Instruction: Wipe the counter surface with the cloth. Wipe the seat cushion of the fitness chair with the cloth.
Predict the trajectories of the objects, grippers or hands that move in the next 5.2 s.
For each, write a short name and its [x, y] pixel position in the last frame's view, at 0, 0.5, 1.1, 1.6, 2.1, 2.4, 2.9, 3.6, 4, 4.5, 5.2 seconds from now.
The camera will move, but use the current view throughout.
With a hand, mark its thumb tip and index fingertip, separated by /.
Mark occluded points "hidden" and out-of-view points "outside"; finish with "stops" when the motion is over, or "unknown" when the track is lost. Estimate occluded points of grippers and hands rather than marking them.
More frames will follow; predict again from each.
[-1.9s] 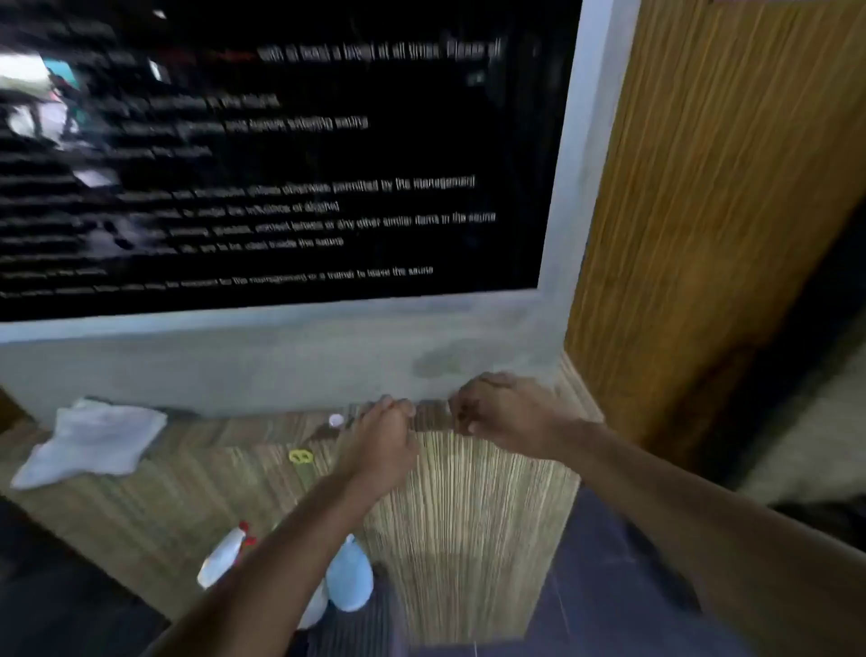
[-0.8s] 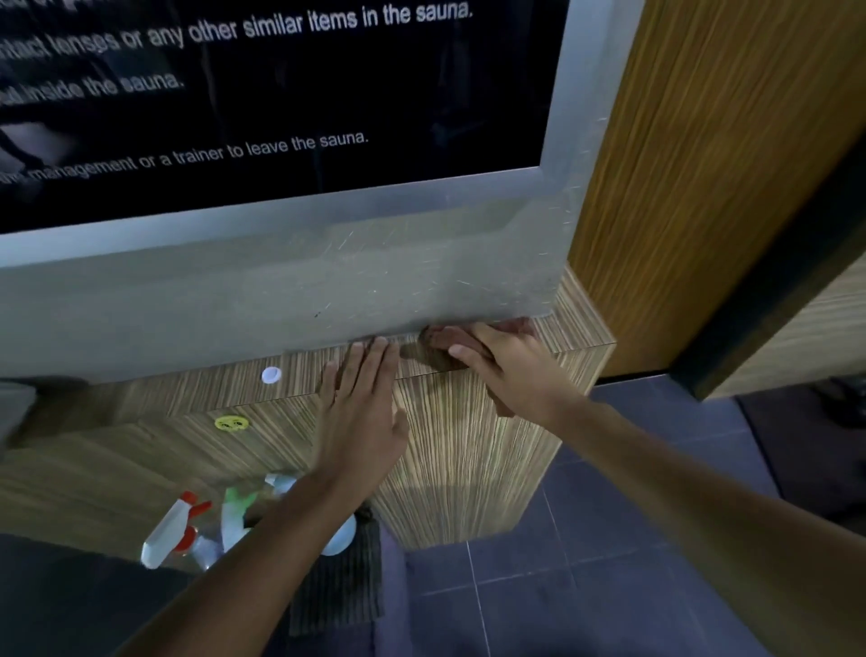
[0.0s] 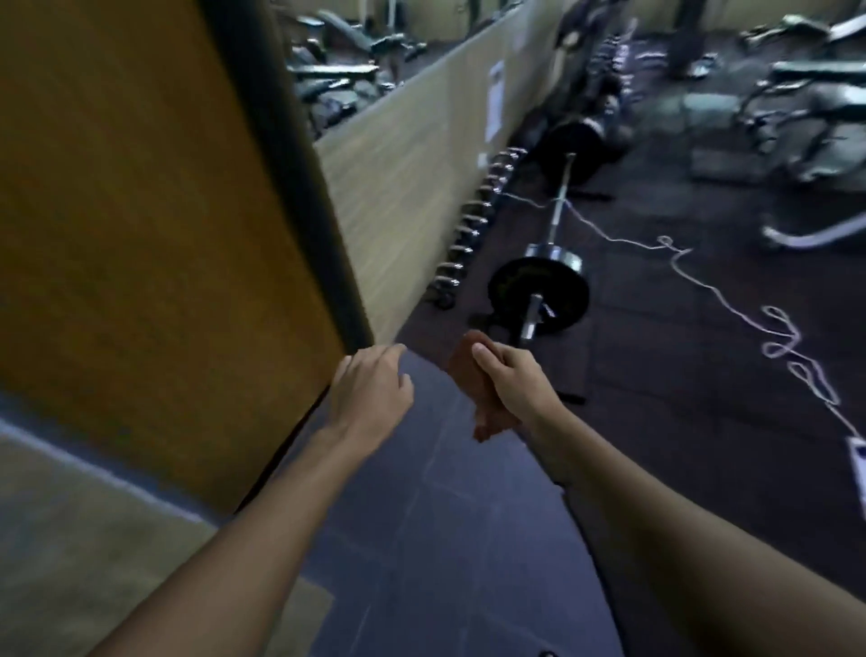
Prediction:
brown cloth: [478, 382] [856, 319] outside outside outside outside outside outside outside outside outside
left hand: [403, 368]/[400, 337] [778, 279]/[773, 256] outside outside outside outside outside outside stops
right hand: [475, 347]/[464, 354] outside/[846, 296] outside outside outside outside outside outside outside outside outside

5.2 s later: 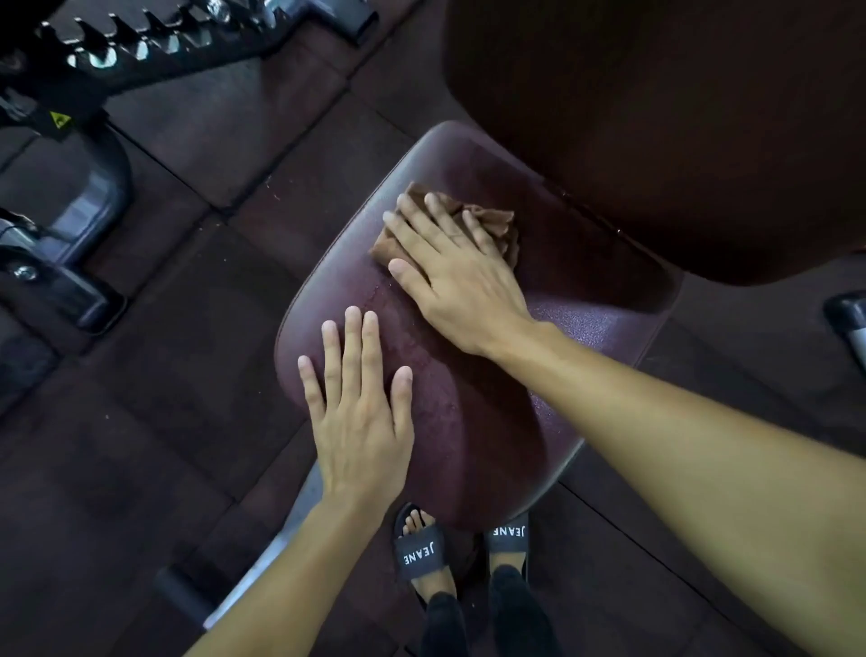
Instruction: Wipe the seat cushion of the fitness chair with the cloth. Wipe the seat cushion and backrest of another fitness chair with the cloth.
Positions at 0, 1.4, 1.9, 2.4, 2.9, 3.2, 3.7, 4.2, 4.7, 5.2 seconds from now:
brown cloth: [444, 237] [391, 372] [508, 356] [498, 249] [502, 278] [507, 279] [356, 319] hidden hidden hidden
left hand: [400, 367]/[363, 317] [394, 345]/[332, 321] [547, 318]/[494, 271] [389, 323]/[345, 281] [390, 324]/[347, 284] [390, 323]/[348, 281] [165, 374]/[129, 323] unknown
right hand: [401, 254]/[393, 205] [541, 277]/[529, 237] [590, 269]/[568, 244] [447, 276]/[460, 219] [459, 320]/[460, 266] [468, 307]/[465, 262] [322, 266]/[295, 264] unknown

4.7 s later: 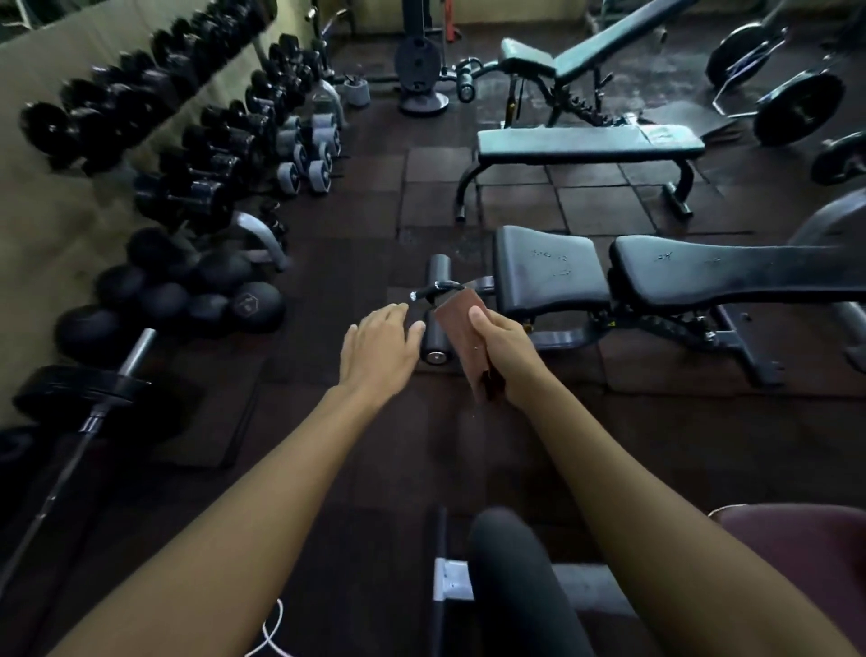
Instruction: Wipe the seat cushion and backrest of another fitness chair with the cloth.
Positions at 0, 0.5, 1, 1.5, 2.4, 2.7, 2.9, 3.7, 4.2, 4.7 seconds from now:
brown cloth: [468, 341] [561, 303] [592, 268] [579, 272] [568, 244] [580, 260] [555, 239] [521, 242] [533, 291] [535, 244]
left hand: [418, 321]/[400, 302] [530, 282]/[519, 273] [559, 258]/[552, 253] [541, 267]/[538, 257] [527, 258]/[520, 246] [525, 258]/[519, 246] [524, 257]/[520, 247] [528, 239]/[514, 231] [547, 295]/[533, 284] [545, 245]/[535, 235]
right hand: [472, 310]/[454, 316] [566, 283]/[554, 283] [595, 259]/[588, 259] [561, 269]/[568, 263] [552, 242]/[558, 235] [568, 261]/[572, 254] [542, 235]/[547, 229] [574, 251]/[582, 243] [573, 251]/[581, 243] [582, 266]/[589, 259]

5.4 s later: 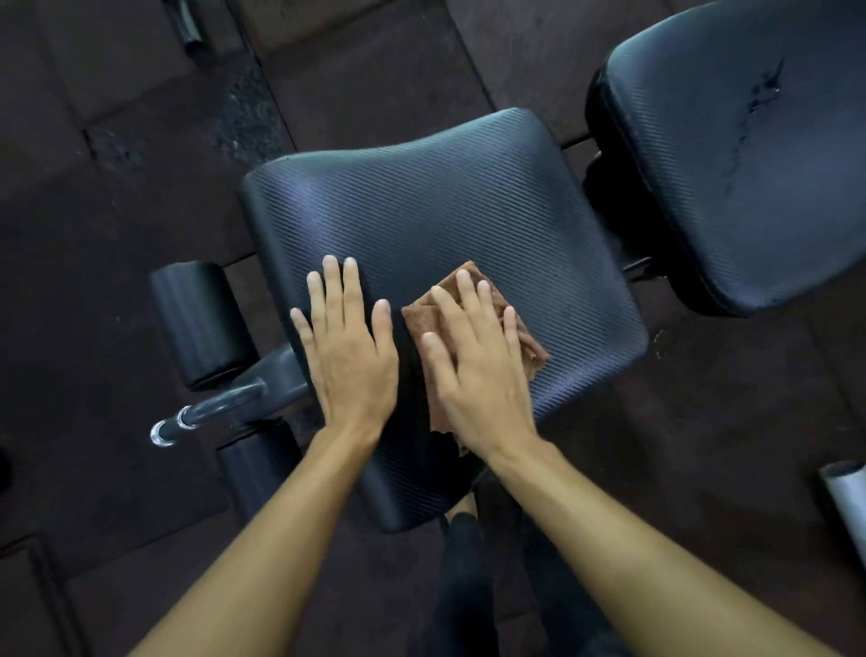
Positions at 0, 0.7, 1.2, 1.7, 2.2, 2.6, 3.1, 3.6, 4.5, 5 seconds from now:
brown cloth: [471, 341] [489, 291] outside outside [802, 168] [789, 55] [773, 37] [786, 201] outside outside
left hand: [376, 305]/[343, 264] [375, 305]/[342, 262] [709, 174]/[689, 128] [714, 105]/[681, 67] [664, 94]/[636, 53] [676, 85]/[643, 51] [822, 39]/[772, 3] [829, 204]/[773, 181] outside [802, 68]/[755, 42]
right hand: [427, 335]/[437, 285] [449, 271]/[448, 232] outside [841, 119]/[833, 81] [761, 201]/[743, 155] [737, 54]/[738, 16] outside outside outside outside

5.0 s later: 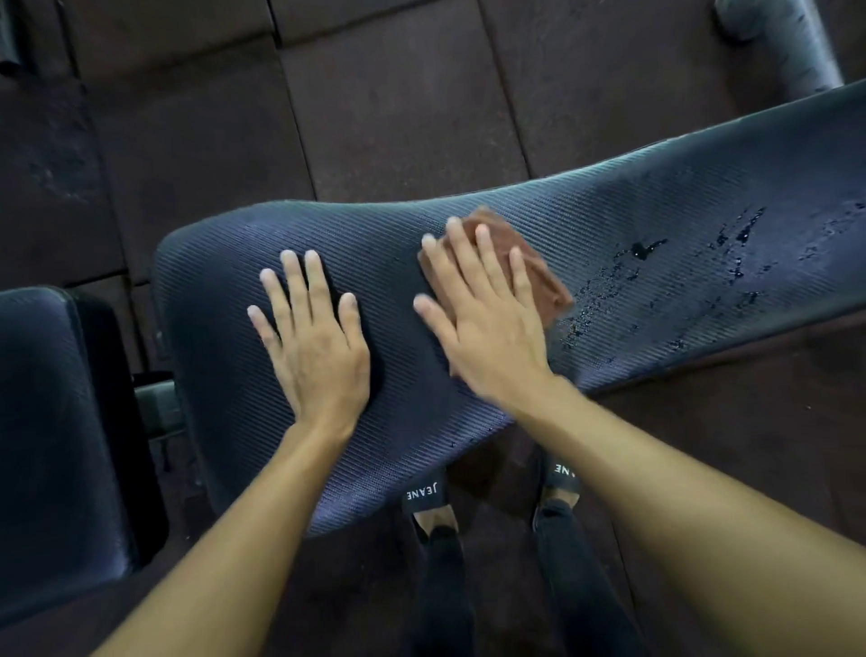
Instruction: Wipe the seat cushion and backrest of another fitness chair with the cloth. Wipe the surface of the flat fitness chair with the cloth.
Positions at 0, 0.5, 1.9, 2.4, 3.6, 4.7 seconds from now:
brown cloth: [494, 276] [510, 377] outside outside [776, 183] hidden
left hand: [341, 297]/[301, 259] [345, 301]/[300, 261] [661, 253]/[619, 203] [663, 253]/[612, 204] [629, 242]/[573, 194] unknown
right hand: [424, 300]/[434, 238] [462, 391]/[477, 341] outside outside [785, 109]/[732, 129] unknown

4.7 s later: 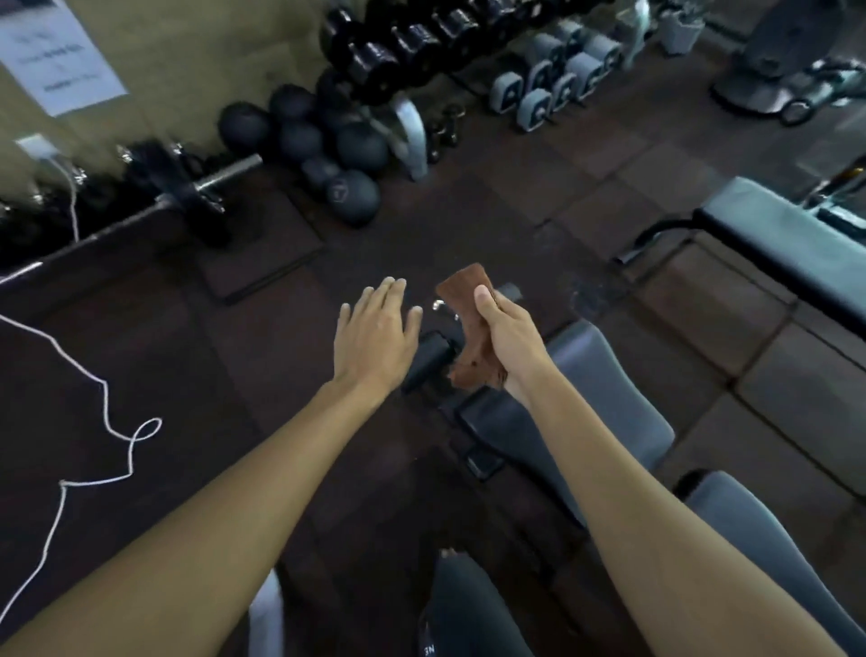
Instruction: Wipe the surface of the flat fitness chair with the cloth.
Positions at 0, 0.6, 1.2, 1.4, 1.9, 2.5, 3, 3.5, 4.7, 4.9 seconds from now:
brown cloth: [474, 325] [343, 151] [395, 41] [451, 40] [599, 31] [752, 135] [778, 227] [810, 239] [756, 196] [729, 201]
left hand: [415, 306]/[398, 277] [302, 141]/[295, 132] [380, 39]/[385, 37] [439, 23]/[444, 27] outside/[593, 12] [765, 103]/[750, 106] [747, 198]/[759, 195] [742, 196]/[755, 194] [759, 199]/[766, 192] [731, 207]/[740, 204]
right hand: [477, 289]/[458, 294] [344, 121]/[336, 132] [406, 26]/[398, 26] [463, 26]/[459, 29] [619, 17]/[616, 26] [776, 128]/[770, 142] [776, 215]/[786, 224] [806, 227]/[820, 237] [781, 235]/[801, 245] [781, 235]/[801, 245]

